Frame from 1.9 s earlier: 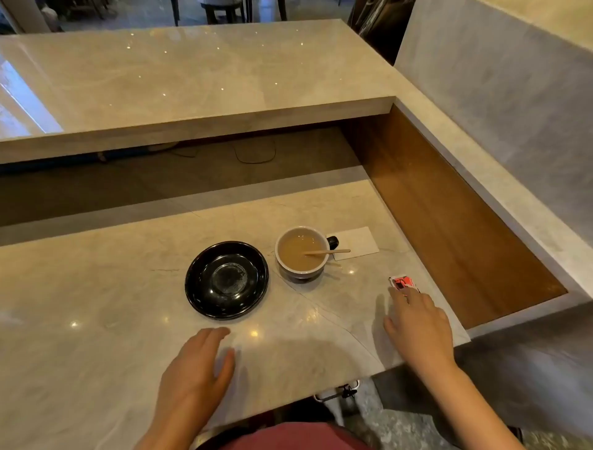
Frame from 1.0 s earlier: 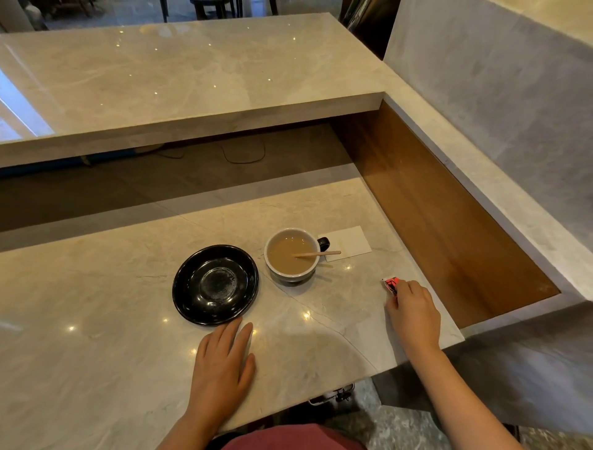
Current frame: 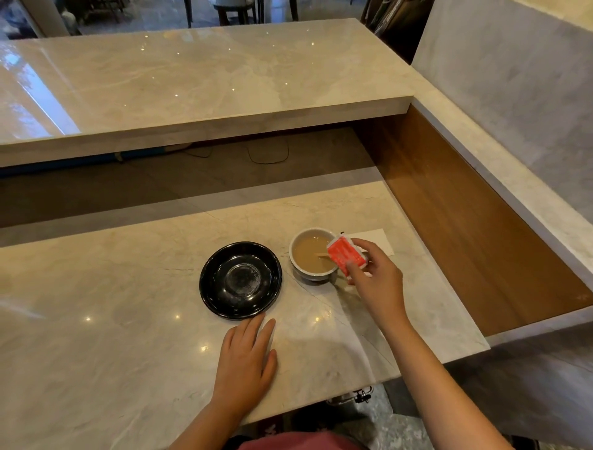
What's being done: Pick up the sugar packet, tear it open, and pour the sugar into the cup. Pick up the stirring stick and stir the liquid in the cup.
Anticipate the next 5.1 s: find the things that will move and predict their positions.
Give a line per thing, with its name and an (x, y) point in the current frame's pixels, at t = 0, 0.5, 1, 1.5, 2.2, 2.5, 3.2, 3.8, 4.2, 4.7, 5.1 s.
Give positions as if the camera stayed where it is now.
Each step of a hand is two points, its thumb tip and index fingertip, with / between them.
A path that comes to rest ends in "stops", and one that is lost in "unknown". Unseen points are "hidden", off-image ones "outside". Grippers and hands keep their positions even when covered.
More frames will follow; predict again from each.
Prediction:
red sugar packet: (346, 254) (332, 246) (353, 246) (415, 271) (417, 287) (413, 286) (417, 288) (421, 291) stops
wooden stirring stick: (323, 255) (323, 255) (323, 255) (323, 255) (323, 255) (323, 255) (323, 255) (331, 253) (333, 245) (327, 258) (326, 244)
right hand: (344, 259)/(347, 239) (335, 250)/(335, 232) (359, 255)/(361, 250) (421, 277)/(423, 271) (412, 300)/(419, 294) (409, 303)/(411, 290) (384, 281)/(390, 255) (347, 247)/(344, 246) (351, 238)/(342, 237) (350, 247)/(341, 246) (345, 239)/(336, 241)

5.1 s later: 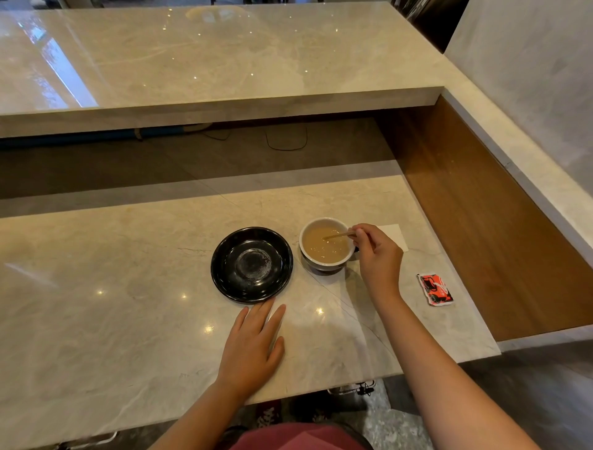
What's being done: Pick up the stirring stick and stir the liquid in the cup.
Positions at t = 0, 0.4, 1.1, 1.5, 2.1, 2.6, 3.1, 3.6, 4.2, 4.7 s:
wooden stirring stick: (343, 234) (353, 245) (347, 239) (350, 245) (344, 233) (347, 248) (338, 234) (350, 249) (334, 234) (361, 235)
right hand: (361, 231)/(351, 232) (370, 235)/(362, 239) (361, 235)/(354, 235) (359, 238)/(355, 240) (363, 226)/(354, 227) (361, 236)/(354, 240) (357, 229)/(348, 229) (368, 238)/(360, 241) (355, 224)/(346, 223) (386, 229)/(375, 227)

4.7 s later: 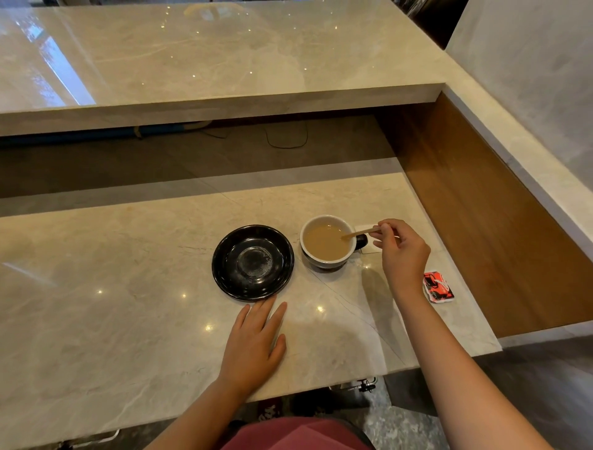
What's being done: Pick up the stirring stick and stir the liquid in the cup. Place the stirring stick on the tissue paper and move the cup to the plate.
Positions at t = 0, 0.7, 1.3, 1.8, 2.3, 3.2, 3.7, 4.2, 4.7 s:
wooden stirring stick: (362, 232) (411, 228) (394, 250) (386, 253) stops
cup with black handle: (328, 241) (328, 241) (328, 241) (328, 241) (328, 241) (323, 243) (266, 235) (245, 249) (245, 253)
right hand: (387, 226)/(376, 224) (438, 231)/(433, 221) (403, 278)/(399, 267) (400, 300)/(396, 290) (369, 271)/(371, 248) (316, 268)/(308, 216) (262, 265)/(249, 207) (243, 275)/(230, 222) (244, 279)/(229, 225)

